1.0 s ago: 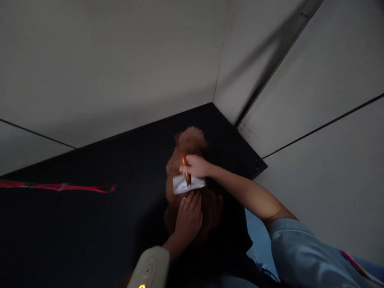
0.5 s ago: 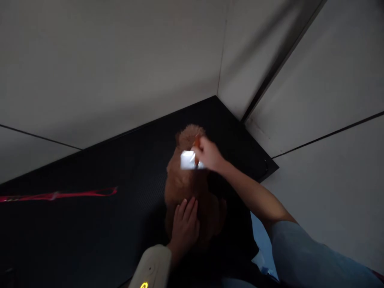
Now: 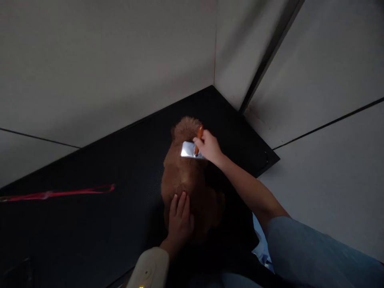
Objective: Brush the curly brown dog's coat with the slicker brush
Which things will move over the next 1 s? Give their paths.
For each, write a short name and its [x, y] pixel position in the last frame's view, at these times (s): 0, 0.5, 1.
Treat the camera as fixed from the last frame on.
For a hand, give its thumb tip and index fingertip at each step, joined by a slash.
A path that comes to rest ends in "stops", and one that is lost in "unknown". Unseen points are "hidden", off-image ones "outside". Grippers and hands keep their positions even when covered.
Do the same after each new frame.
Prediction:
slicker brush with orange handle: [195, 147] [183, 177] [170, 213]
left hand: [186, 213]/[188, 198] [193, 221]/[198, 204] [204, 219]/[206, 204]
right hand: [191, 147]/[194, 148] [177, 166]/[182, 163] [163, 187]/[169, 180]

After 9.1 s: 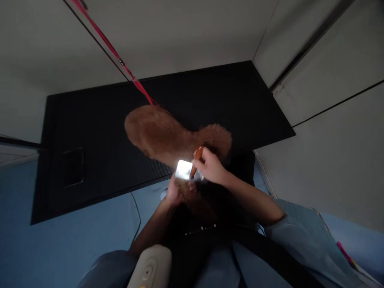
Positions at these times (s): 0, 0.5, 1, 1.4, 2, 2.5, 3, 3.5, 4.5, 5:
slicker brush with orange handle: [193, 168] [196, 176] [195, 161] [197, 141] [198, 143] [196, 153] [184, 164] [182, 169] [180, 161] [183, 142]
curly brown dog: [177, 146] [179, 144] [180, 131] [177, 132] [173, 133] [178, 134] [176, 133] [179, 133] [180, 127] [176, 127]
left hand: [179, 168]/[190, 176] [187, 170]/[197, 172] [187, 160]/[200, 161] unknown
right hand: [198, 153]/[200, 149] [198, 157]/[200, 151] [201, 145]/[205, 139] [197, 141]/[201, 136] [198, 147]/[201, 141] [201, 152]/[205, 147] [199, 155]/[202, 150] [201, 155]/[204, 151] [182, 157]/[185, 151] [182, 154]/[183, 149]

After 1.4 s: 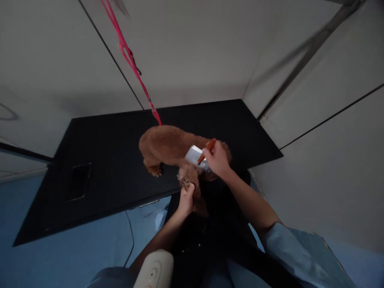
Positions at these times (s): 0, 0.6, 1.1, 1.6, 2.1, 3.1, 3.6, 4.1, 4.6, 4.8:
slicker brush with orange handle: [200, 156] [202, 158] [199, 166] [190, 175] [188, 179] [186, 173] [191, 156] [196, 165] [194, 178] [191, 192]
right hand: [201, 156]/[204, 152] [201, 161]/[204, 157] [203, 165]/[207, 162] [202, 167]/[205, 164] [204, 168]/[206, 165] [188, 169]/[190, 164] [189, 165]/[190, 162] [198, 169]/[200, 166] [196, 176]/[198, 173] [193, 180]/[196, 177]

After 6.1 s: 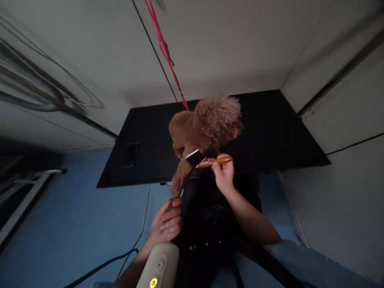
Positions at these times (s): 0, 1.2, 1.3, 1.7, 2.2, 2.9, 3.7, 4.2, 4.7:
slicker brush with orange handle: [202, 162] [202, 165] [197, 172] [209, 153] [211, 150] [203, 187] [202, 192] [202, 182] [214, 158]
curly brown dog: [199, 134] [204, 131] [203, 131] [205, 131] stops
left hand: [171, 201]/[171, 207] [177, 194]/[178, 201] [177, 194]/[179, 201] [180, 192]/[184, 202] [195, 197]/[195, 206] [206, 205]/[205, 203] [199, 209]/[199, 216] [182, 205]/[183, 215] [179, 204]/[179, 216]
right hand: [210, 161]/[213, 158] [215, 156]/[216, 156] [210, 159]/[212, 159] [215, 157]/[218, 155] [210, 158]/[213, 154] [203, 173]/[208, 170] [213, 174]/[215, 170] [211, 173]/[213, 168] [222, 160]/[223, 160]

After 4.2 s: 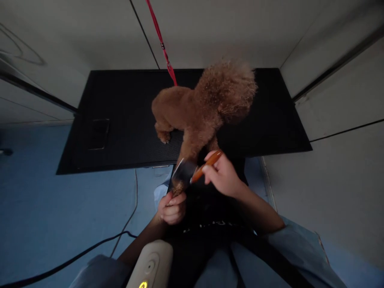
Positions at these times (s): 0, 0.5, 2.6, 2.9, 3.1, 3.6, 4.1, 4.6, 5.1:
slicker brush with orange handle: [193, 172] [207, 144] [205, 136] [204, 151] [198, 171] [200, 175] [211, 183] [223, 184] [215, 138]
curly brown dog: [199, 112] [198, 114] hidden hidden [200, 111] [203, 110] [204, 113] [207, 111] [226, 108]
right hand: [204, 161]/[206, 155] [216, 147]/[216, 147] [200, 147]/[205, 145] [206, 154]/[209, 152] [210, 159]/[211, 157] [217, 159]/[215, 158] [202, 158]/[204, 162] [216, 168]/[217, 177] [209, 167]/[199, 162]

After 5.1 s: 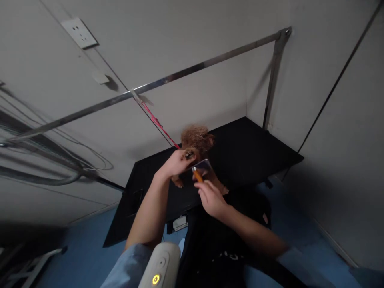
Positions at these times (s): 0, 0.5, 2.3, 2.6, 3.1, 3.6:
slicker brush with orange handle: [201, 172] [191, 178] [190, 166] [192, 166] [190, 171] [190, 187]
curly brown dog: [196, 154] [190, 156] [181, 154] [184, 153] [185, 154] [181, 155]
left hand: [196, 157]/[194, 160] [175, 161]/[175, 161] [187, 140]/[182, 150] [192, 137]/[187, 146] [192, 127]/[187, 138] [181, 125]/[177, 137]
right hand: [202, 193]/[196, 191] [193, 184]/[189, 182] [183, 176]/[187, 181] [185, 177]/[188, 180] [183, 175]/[185, 178] [186, 182]/[187, 186]

